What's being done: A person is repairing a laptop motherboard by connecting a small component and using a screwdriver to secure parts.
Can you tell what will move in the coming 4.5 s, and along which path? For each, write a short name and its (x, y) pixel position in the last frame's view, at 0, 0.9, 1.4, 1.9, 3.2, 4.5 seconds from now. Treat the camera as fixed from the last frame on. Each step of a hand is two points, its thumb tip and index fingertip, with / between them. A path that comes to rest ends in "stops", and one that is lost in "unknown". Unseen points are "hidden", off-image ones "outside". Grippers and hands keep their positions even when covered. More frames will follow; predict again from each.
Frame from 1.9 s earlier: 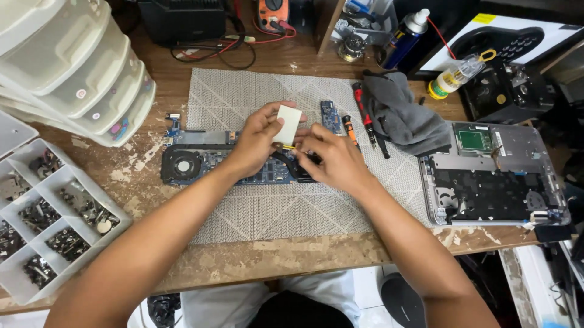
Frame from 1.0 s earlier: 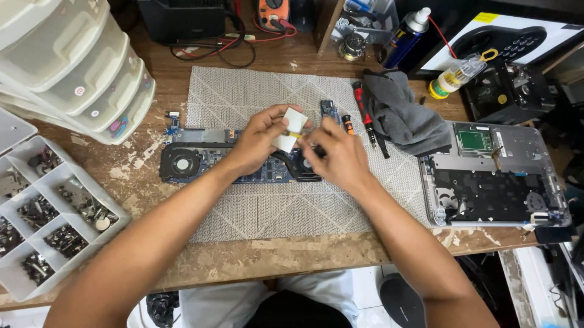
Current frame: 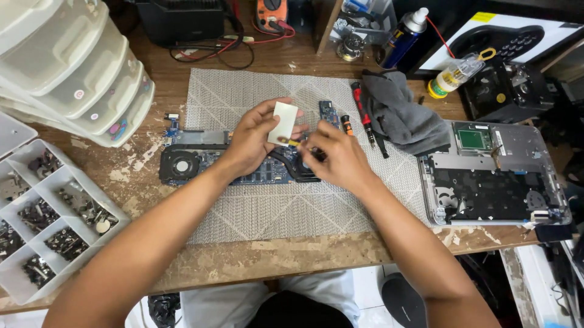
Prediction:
white rectangular shield cover: (284, 123) (290, 126) (292, 133) (295, 136) (288, 123) (288, 130)
small yellow-handled brush: (314, 150) (303, 154) (318, 145) (329, 136) (324, 142) (329, 134)
left hand: (280, 118)/(292, 100) (283, 122)/(299, 105) (290, 147)/(305, 113) (291, 150)/(311, 118) (288, 131)/(296, 103) (286, 118)/(301, 108)
right hand: (304, 149)/(308, 152) (291, 153)/(297, 156) (303, 139)/(310, 143) (316, 129)/(322, 134) (312, 137)/(315, 140) (317, 126)/(321, 130)

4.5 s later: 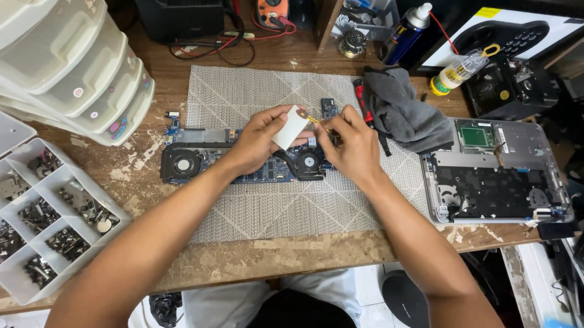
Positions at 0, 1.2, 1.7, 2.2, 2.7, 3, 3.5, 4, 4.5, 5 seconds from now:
white rectangular shield cover: (290, 128) (292, 133) (294, 134) (289, 120) (294, 129) (299, 144) (295, 132) (297, 129) stops
small yellow-handled brush: (332, 133) (327, 141) (333, 135) (337, 135) (333, 138) (327, 142) (318, 147) (317, 149) (336, 144) (352, 134)
left hand: (288, 117)/(304, 107) (291, 120)/(308, 112) (299, 140)/(308, 116) (288, 127)/(285, 93) (291, 134)/(293, 102) (296, 147)/(306, 111) (295, 144)/(304, 108) (290, 123)/(307, 114) (280, 118)/(297, 111) (285, 122)/(301, 114)
right hand: (320, 125)/(324, 129) (311, 133)/(318, 138) (321, 127)/(326, 132) (322, 127)/(330, 133) (320, 128)/(328, 135) (313, 133)/(320, 140) (306, 141)/(312, 146) (303, 146)/(308, 149) (321, 141)/(330, 145) (334, 127)/(344, 133)

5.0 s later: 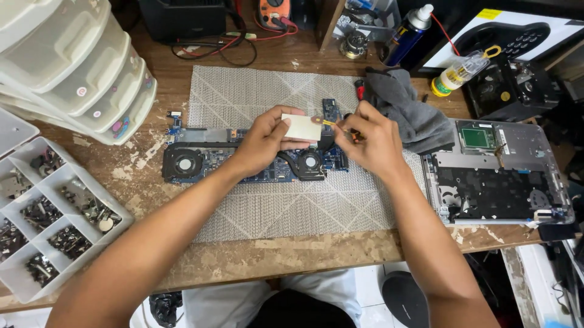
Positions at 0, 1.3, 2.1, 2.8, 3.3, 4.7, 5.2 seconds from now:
small yellow-handled brush: (352, 134) (319, 150) (340, 138) (343, 144) (348, 144) (353, 141) (353, 137)
right hand: (335, 127)/(344, 133) (306, 146)/(311, 152) (325, 128)/(331, 136) (324, 140)/(334, 143) (332, 146)/(341, 152) (335, 141)/(344, 145) (337, 132)/(347, 138)

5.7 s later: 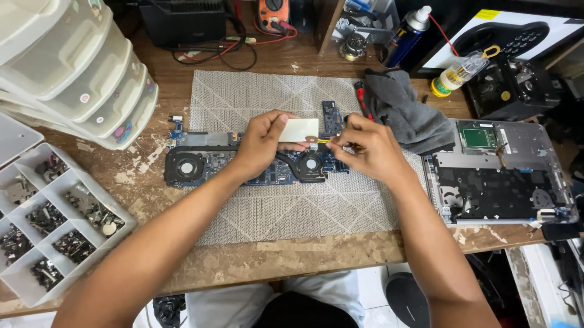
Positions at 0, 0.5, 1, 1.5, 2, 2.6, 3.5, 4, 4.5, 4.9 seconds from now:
white rectangular shield cover: (299, 130) (300, 130) (301, 131) (300, 137) (297, 122) (296, 122) (304, 143) (297, 137) (292, 149) (291, 151)
small yellow-handled brush: (347, 146) (317, 150) (321, 148) (328, 142) (348, 130) (348, 136) (333, 147) (336, 142) (333, 146) (330, 148)
left hand: (282, 117)/(297, 121) (286, 117)/(303, 119) (303, 139)/(309, 125) (302, 148)/(309, 129) (295, 129)/(299, 114) (290, 122)/(297, 113) (307, 150)/(318, 131) (298, 138)/(311, 124) (300, 130)/(302, 158) (299, 125)/(300, 165)
right hand: (332, 143)/(339, 149) (305, 152)/(311, 156) (308, 145)/(313, 148) (314, 134)/(320, 140) (333, 123)/(340, 129) (332, 130)/(339, 136) (317, 139)/(324, 145) (321, 136)/(329, 142) (318, 137)/(322, 141) (313, 141)/(316, 146)

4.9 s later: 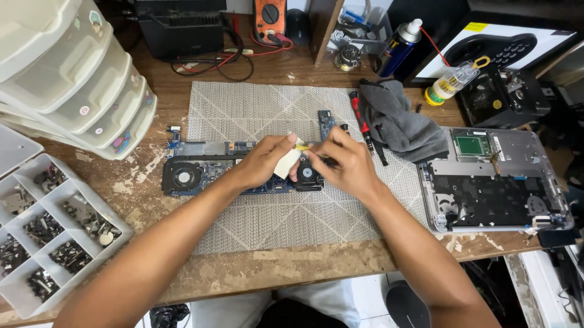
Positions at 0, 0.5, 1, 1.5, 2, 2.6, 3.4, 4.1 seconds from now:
white rectangular shield cover: (287, 161) (286, 159) (289, 158) (288, 157) (289, 146) (286, 146) (230, 124) (243, 136)
small yellow-handled brush: (326, 158) (328, 156) (329, 159) (332, 156) (350, 142) (362, 150) (308, 166) (299, 174)
left hand: (294, 136)/(296, 175) (295, 133)/(293, 175) (297, 132)/(294, 175) (295, 131)/(295, 172) (298, 142)/(308, 142) (298, 137)/(306, 139) (237, 127)/(236, 138) (247, 140)/(244, 143)
right hand: (308, 151)/(312, 155) (312, 150)/(319, 154) (310, 155)/(314, 158) (314, 151)/(320, 157) (338, 135)/(337, 131) (351, 138)/(353, 127) (295, 170)/(298, 165) (290, 180)/(291, 177)

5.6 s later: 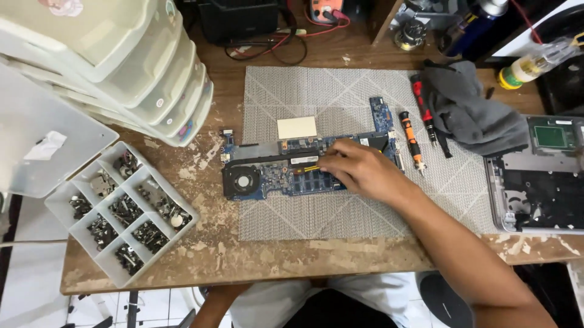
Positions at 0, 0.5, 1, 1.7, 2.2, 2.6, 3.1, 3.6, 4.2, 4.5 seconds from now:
small yellow-handled brush: (325, 166) (331, 167) (330, 179) (333, 187) (319, 197) (321, 227) (310, 233) (316, 241) (329, 191) (330, 192)
right hand: (335, 167)/(324, 170) (335, 166)/(323, 168) (328, 181)/(320, 179) (326, 189)/(322, 189) (319, 200)/(317, 198) (306, 212)/(314, 214) (300, 212)/(303, 217) (305, 224)/(311, 225) (331, 192)/(322, 195) (334, 193)/(326, 198)

